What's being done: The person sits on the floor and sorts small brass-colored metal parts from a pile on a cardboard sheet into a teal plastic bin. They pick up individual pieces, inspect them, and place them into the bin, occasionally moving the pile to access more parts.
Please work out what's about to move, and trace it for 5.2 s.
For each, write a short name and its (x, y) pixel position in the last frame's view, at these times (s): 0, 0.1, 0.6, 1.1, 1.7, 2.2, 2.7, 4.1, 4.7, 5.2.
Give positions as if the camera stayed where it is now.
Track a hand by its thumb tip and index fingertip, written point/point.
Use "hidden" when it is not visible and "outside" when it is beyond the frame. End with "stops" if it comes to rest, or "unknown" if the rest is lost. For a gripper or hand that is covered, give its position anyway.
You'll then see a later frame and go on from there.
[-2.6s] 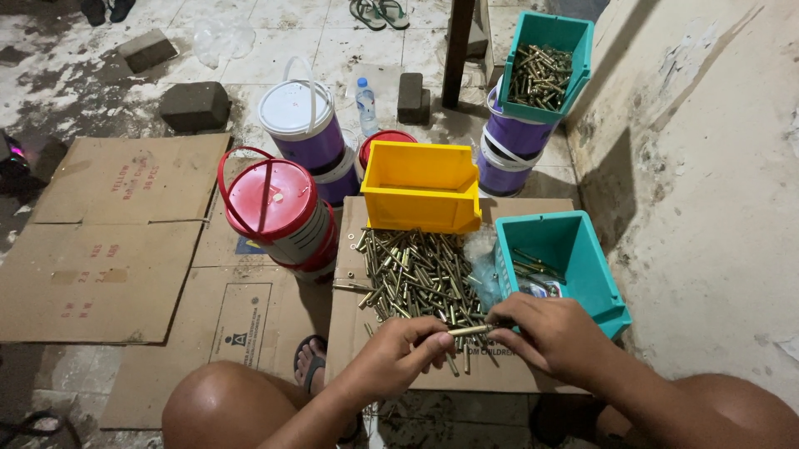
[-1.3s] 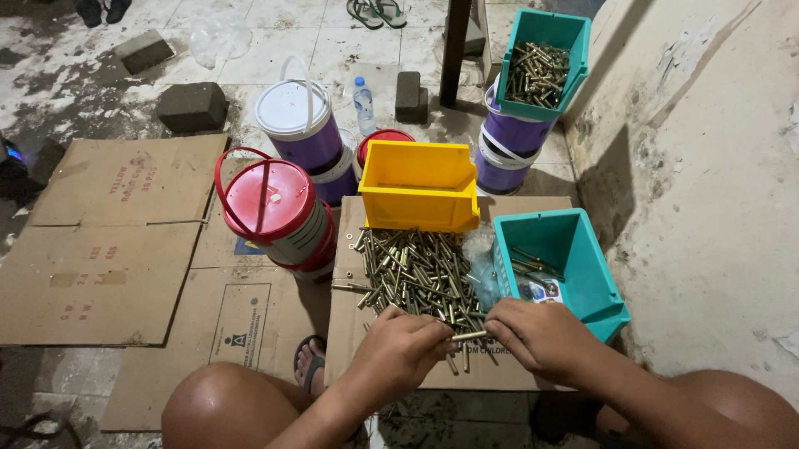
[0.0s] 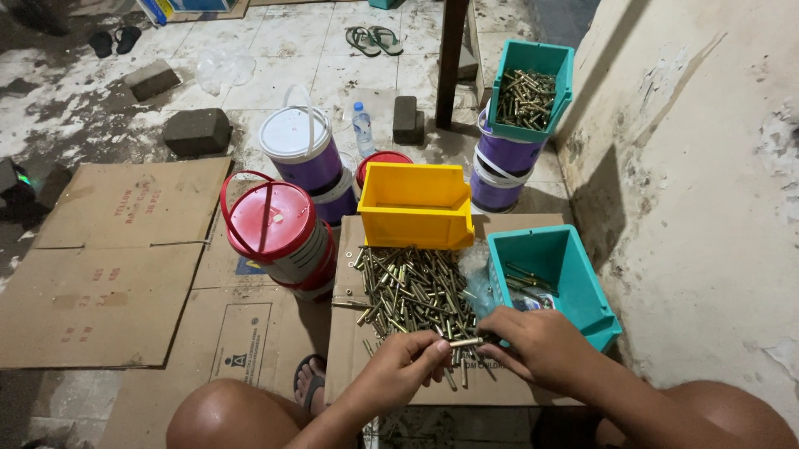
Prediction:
brass sleeve anchor bolt: (464, 342) (466, 343) (464, 347) (466, 354) (472, 359) (468, 360) (470, 360) hidden hidden hidden
left hand: (448, 344)/(448, 368) (452, 348)/(450, 369) (449, 347)/(442, 365) (455, 352)/(449, 375) (458, 366)/(454, 358) (457, 367)/(447, 365) (463, 367)/(447, 368) (377, 311)/(376, 309) (386, 359)/(379, 363) (369, 331)/(373, 335)
right hand: (481, 350)/(481, 331) (481, 351)/(487, 340) (476, 365)/(486, 348) (477, 362)/(489, 355) (484, 374)/(480, 349) (482, 361)/(494, 371) (480, 366)/(480, 361) (539, 270)/(544, 264) (461, 342)/(463, 334) (433, 331)/(428, 319)

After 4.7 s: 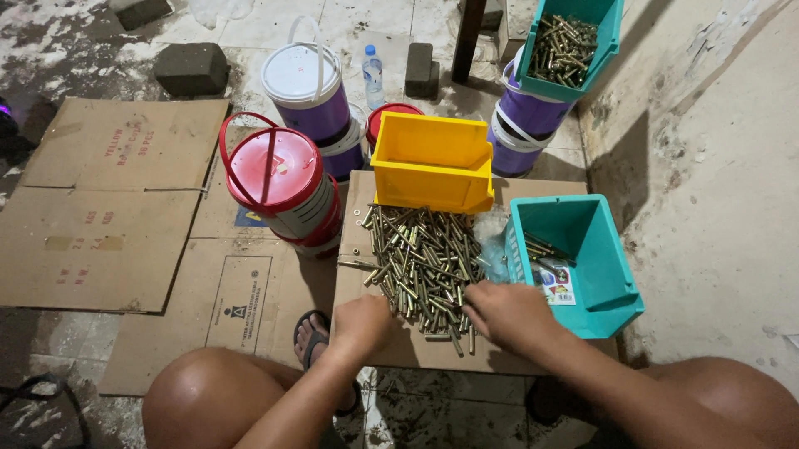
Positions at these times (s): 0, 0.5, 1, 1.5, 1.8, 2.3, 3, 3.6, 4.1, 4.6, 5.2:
brass sleeve anchor bolt: hidden hidden hidden hidden hidden (421, 255) (432, 244) (448, 266) stops
brass sleeve tube: hidden hidden hidden hidden hidden (442, 260) (462, 247) (480, 235) (475, 248) (465, 261) (459, 265)
left hand: (387, 319)/(379, 322) (370, 290)/(374, 294) (405, 276)/(392, 271) (396, 266)/(392, 269) (385, 235)/(383, 237) (417, 249)/(423, 253) (434, 252)/(446, 254) (447, 279)/(451, 270) (441, 284)/(448, 274) (435, 284)/(444, 271) (444, 298)/(451, 270)
right hand: (467, 307)/(469, 298) (437, 294)/(432, 281) (441, 282)/(438, 276) (447, 275)/(444, 272) (443, 272)/(445, 263) (451, 267)/(447, 257) (469, 253)/(464, 248) (492, 241)/(489, 229) (493, 245)/(484, 236) (482, 258)/(475, 247) (463, 271)/(454, 273)

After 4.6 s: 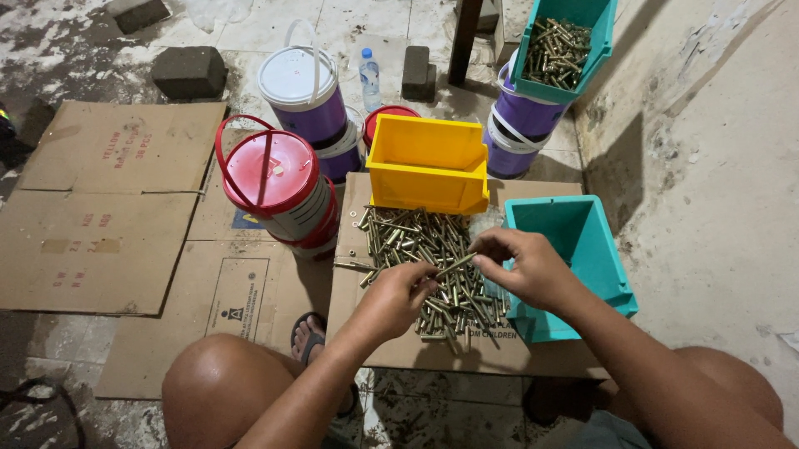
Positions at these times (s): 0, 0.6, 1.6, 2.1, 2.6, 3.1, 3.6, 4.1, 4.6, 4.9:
brass sleeve anchor bolt: (446, 269) (444, 270) (382, 219) (383, 219) (383, 221) (405, 243) (406, 245) (370, 229) (353, 222) (363, 225)
left hand: (431, 283)/(440, 270) (440, 297)/(447, 269) (377, 238)/(381, 231) (380, 235)/(380, 229) (378, 236)/(380, 230) (397, 253)/(399, 242) (394, 259)/(401, 245) (368, 250)/(375, 238) (349, 245)/(354, 232) (358, 246)/(362, 236)
right hand: (477, 258)/(470, 247) (458, 270)/(450, 272) (432, 313)/(432, 301) (400, 305)/(406, 306) (406, 310)/(413, 306) (444, 241)/(441, 238) (421, 234)/(413, 224) (390, 253)/(389, 244) (367, 295)/(373, 288) (377, 294)/(380, 285)

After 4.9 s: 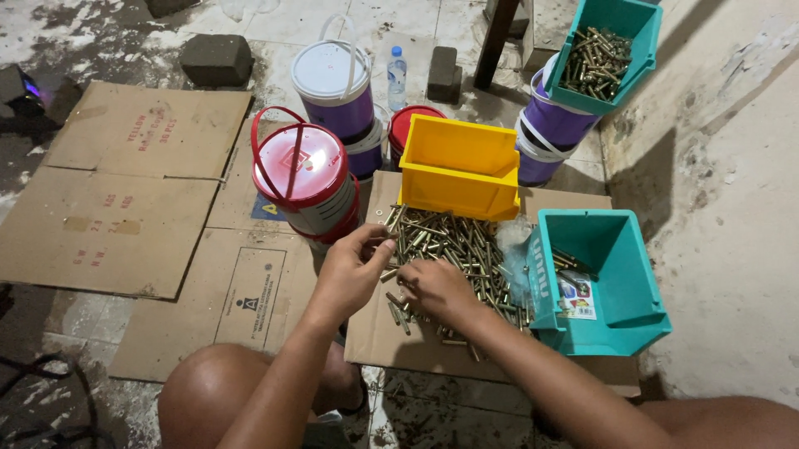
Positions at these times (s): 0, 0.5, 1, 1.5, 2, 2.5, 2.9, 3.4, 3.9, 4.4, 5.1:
brass sleeve anchor bolt: (396, 221) (466, 255) (495, 266) (495, 266) (503, 274) (495, 276) (502, 277) (502, 279) (503, 281) (504, 277) (504, 273)
small brass nut: hidden (523, 253) (523, 265) (522, 269) (521, 273) (519, 276) (525, 275) (523, 279) (524, 279) (529, 274) (531, 269)
left hand: (391, 242)/(394, 232) (447, 267)/(453, 254) (472, 271)/(478, 264) (470, 271)/(477, 260) (481, 278)/(489, 268) (475, 267)/(444, 288) (476, 267)/(447, 309) (484, 275)/(452, 299) (485, 276)/(454, 301) (481, 272)/(456, 310) (476, 265)/(452, 310)
right hand: (401, 291)/(404, 282) (532, 266)/(523, 249) (534, 272)/(527, 260) (527, 255)/(522, 272) (529, 254)/(533, 294) (522, 279)/(516, 275) (530, 278)/(524, 270) (526, 275)/(522, 276) (530, 276)/(527, 278) (536, 285)/(529, 270) (542, 265)/(528, 251)

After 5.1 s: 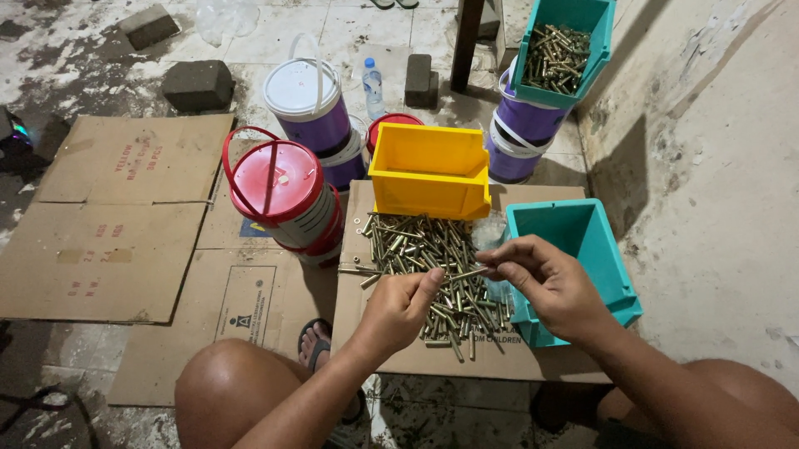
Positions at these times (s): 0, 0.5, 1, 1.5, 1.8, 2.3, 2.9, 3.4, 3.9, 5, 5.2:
brass sleeve anchor bolt: (464, 276) (467, 276) (465, 279) (465, 290) (468, 300) (466, 296) (466, 294) (418, 262) (371, 220) (377, 228) (401, 241)
small brass nut: (491, 269) (491, 267) (487, 273) (489, 286) (489, 288) (490, 292) hidden hidden hidden hidden hidden
left hand: (437, 269)/(418, 316) (439, 271)/(420, 315) (440, 272)/(419, 318) (438, 278)/(418, 325) (448, 295)/(425, 329) (444, 294)/(421, 326) (448, 291)/(424, 319) (413, 264)/(412, 304) (361, 252)/(375, 268) (351, 251)/(369, 251) (375, 262)/(389, 260)
right hand: (500, 265)/(486, 252) (500, 267)/(488, 262) (489, 278)/(479, 260) (498, 293)/(483, 282) (492, 288)/(490, 299) (490, 296)/(485, 292) (492, 284)/(487, 300) (490, 261)/(493, 255) (485, 234)/(484, 224) (379, 256)/(381, 251) (440, 240)/(431, 230)

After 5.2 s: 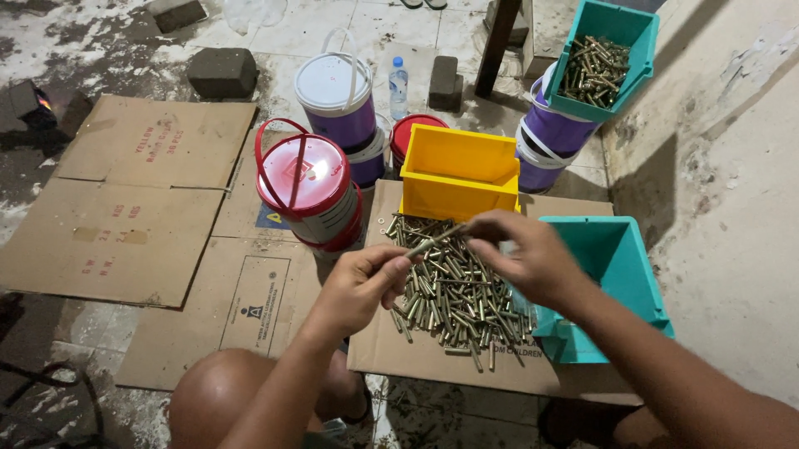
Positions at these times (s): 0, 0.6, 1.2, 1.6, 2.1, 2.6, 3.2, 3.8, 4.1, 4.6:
brass sleeve anchor bolt: (433, 241) (505, 280) (521, 289) (518, 295) (516, 295) (519, 300) (522, 293) stops
left hand: (406, 260)/(419, 259) (469, 286)/(479, 286) (484, 292)/(493, 294) (490, 298)/(489, 297) (487, 293)/(473, 312) (496, 299)/(489, 305) (491, 292)/(479, 315) (489, 292)/(481, 315) stops
right hand: (473, 243)/(463, 232) (561, 283)/(548, 266) (573, 292)/(559, 284) (559, 276)/(566, 315) (562, 283)/(547, 309) (557, 284)/(562, 324) (566, 300)/(556, 286) (568, 305)/(558, 287) (573, 288)/(558, 276) (571, 295)/(553, 276)

